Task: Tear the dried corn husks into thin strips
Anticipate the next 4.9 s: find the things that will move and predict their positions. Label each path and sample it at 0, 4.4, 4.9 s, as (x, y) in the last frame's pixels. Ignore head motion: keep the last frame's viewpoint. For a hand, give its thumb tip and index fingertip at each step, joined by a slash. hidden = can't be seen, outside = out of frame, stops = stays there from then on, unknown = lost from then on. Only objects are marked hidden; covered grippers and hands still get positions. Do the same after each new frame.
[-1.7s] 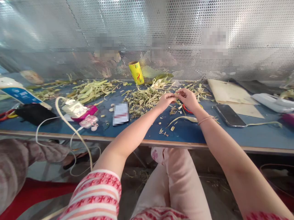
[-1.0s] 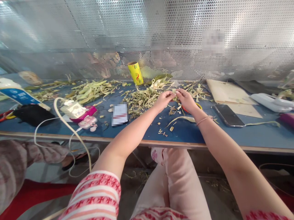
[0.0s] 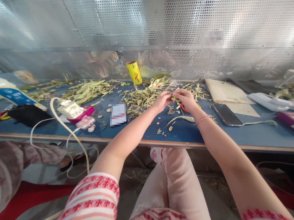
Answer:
white plastic drink bottle with blue label: (16, 96) (148, 203) (173, 190)
white bottle cap: hidden (203, 197) (216, 135)
right hand: (172, 93)/(173, 94) outside/(169, 186) (220, 138)/(208, 125)

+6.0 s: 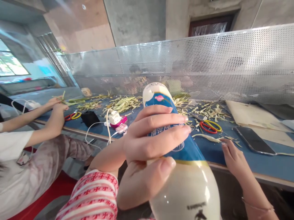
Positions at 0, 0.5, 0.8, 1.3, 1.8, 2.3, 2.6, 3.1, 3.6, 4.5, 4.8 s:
white plastic drink bottle with blue label: (172, 150) (176, 169) (180, 183) (186, 204) (169, 215) outside outside outside (184, 198) outside outside
white bottle cap: hidden hidden (232, 147) (209, 181) (204, 192) (211, 211) (212, 206) outside (212, 180) outside hidden
left hand: (185, 146)/(187, 131) (178, 155)/(181, 148) unknown
right hand: (222, 143)/(219, 142) (224, 144)/(220, 141) (231, 150)/(228, 144) (213, 191)/(207, 178) (199, 187)/(203, 192) outside/(195, 194) (212, 216)/(191, 179) outside/(201, 217) (213, 171)/(202, 166) outside outside

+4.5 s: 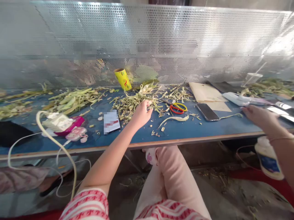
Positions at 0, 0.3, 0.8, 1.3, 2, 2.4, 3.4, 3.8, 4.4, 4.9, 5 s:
white plastic drink bottle with blue label: (269, 159) (227, 191) (227, 191) (227, 191) (227, 191) (227, 191) hidden hidden hidden hidden hidden
left hand: (149, 109)/(149, 104) (157, 115)/(158, 113) (160, 118)/(160, 116) (158, 119)/(157, 118) (151, 102)/(152, 102) (148, 104)/(150, 101) (155, 100)/(156, 96) (153, 102)/(155, 97) (156, 99)/(156, 99) (152, 103)/(157, 101) (152, 103)/(157, 100)
right hand: (242, 107)/(245, 108) (252, 153)/(254, 151) (237, 160)/(235, 157) (236, 163)/(233, 159) (226, 132)/(223, 130) (165, 104)/(162, 105) (160, 98)/(161, 100) (156, 99)/(159, 101) stops

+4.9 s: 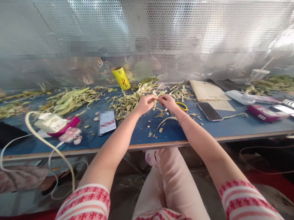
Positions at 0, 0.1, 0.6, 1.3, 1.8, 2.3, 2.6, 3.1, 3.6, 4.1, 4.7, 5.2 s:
left hand: (153, 103)/(159, 101) (153, 103)/(159, 100) (157, 98)/(158, 100) (155, 97)/(153, 98) (156, 98)/(154, 99) (157, 100)/(157, 100) (155, 98)/(155, 99) (158, 103)/(159, 102) (158, 97)/(156, 98) (155, 97)/(153, 98) (154, 99)/(152, 99) (157, 101)/(151, 102)
right hand: (157, 99)/(160, 100) (157, 99)/(160, 100) (156, 98)/(159, 101) (154, 105)/(152, 105) (155, 100)/(154, 100) (157, 97)/(158, 96) (158, 98)/(156, 96) (155, 98)/(154, 96) (157, 97)/(158, 96) (157, 98)/(158, 98) (152, 100)/(151, 98) (148, 106)/(147, 101)

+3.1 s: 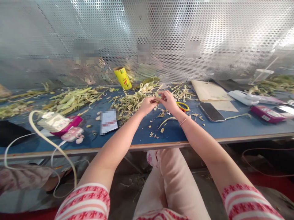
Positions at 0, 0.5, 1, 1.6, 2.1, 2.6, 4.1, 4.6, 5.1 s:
left hand: (160, 103)/(161, 102) (159, 97)/(157, 98) (157, 96)/(154, 98) (155, 99)/(154, 99) (158, 101)/(152, 102) (157, 102)/(156, 101) (161, 99)/(157, 97) (159, 98)/(155, 97) (161, 99)/(158, 96)
right hand: (157, 98)/(156, 96) (158, 96)/(159, 95) (158, 98)/(160, 98) (154, 100)/(152, 98) (150, 106)/(148, 101) (157, 100)/(154, 100) (161, 98)/(158, 98) (159, 97)/(155, 98) (161, 97)/(157, 96)

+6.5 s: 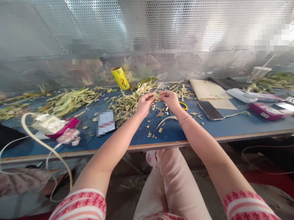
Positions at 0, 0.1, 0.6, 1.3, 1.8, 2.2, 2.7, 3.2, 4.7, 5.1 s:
left hand: (157, 96)/(155, 94) (157, 96)/(156, 94) (157, 97)/(155, 95) (157, 97)/(155, 95) (156, 96)/(155, 94) (154, 95)/(154, 93) (156, 95)/(154, 94) (158, 96)/(156, 96) (160, 98)/(157, 99) (158, 97)/(157, 99)
right hand: (157, 97)/(158, 94) (157, 97)/(159, 94) (157, 98)/(158, 97) (158, 97)/(157, 97) (157, 97)/(159, 96) (156, 97)/(159, 95) (157, 97)/(159, 94) (156, 97)/(158, 95) (158, 92)/(163, 99) (159, 94)/(162, 98)

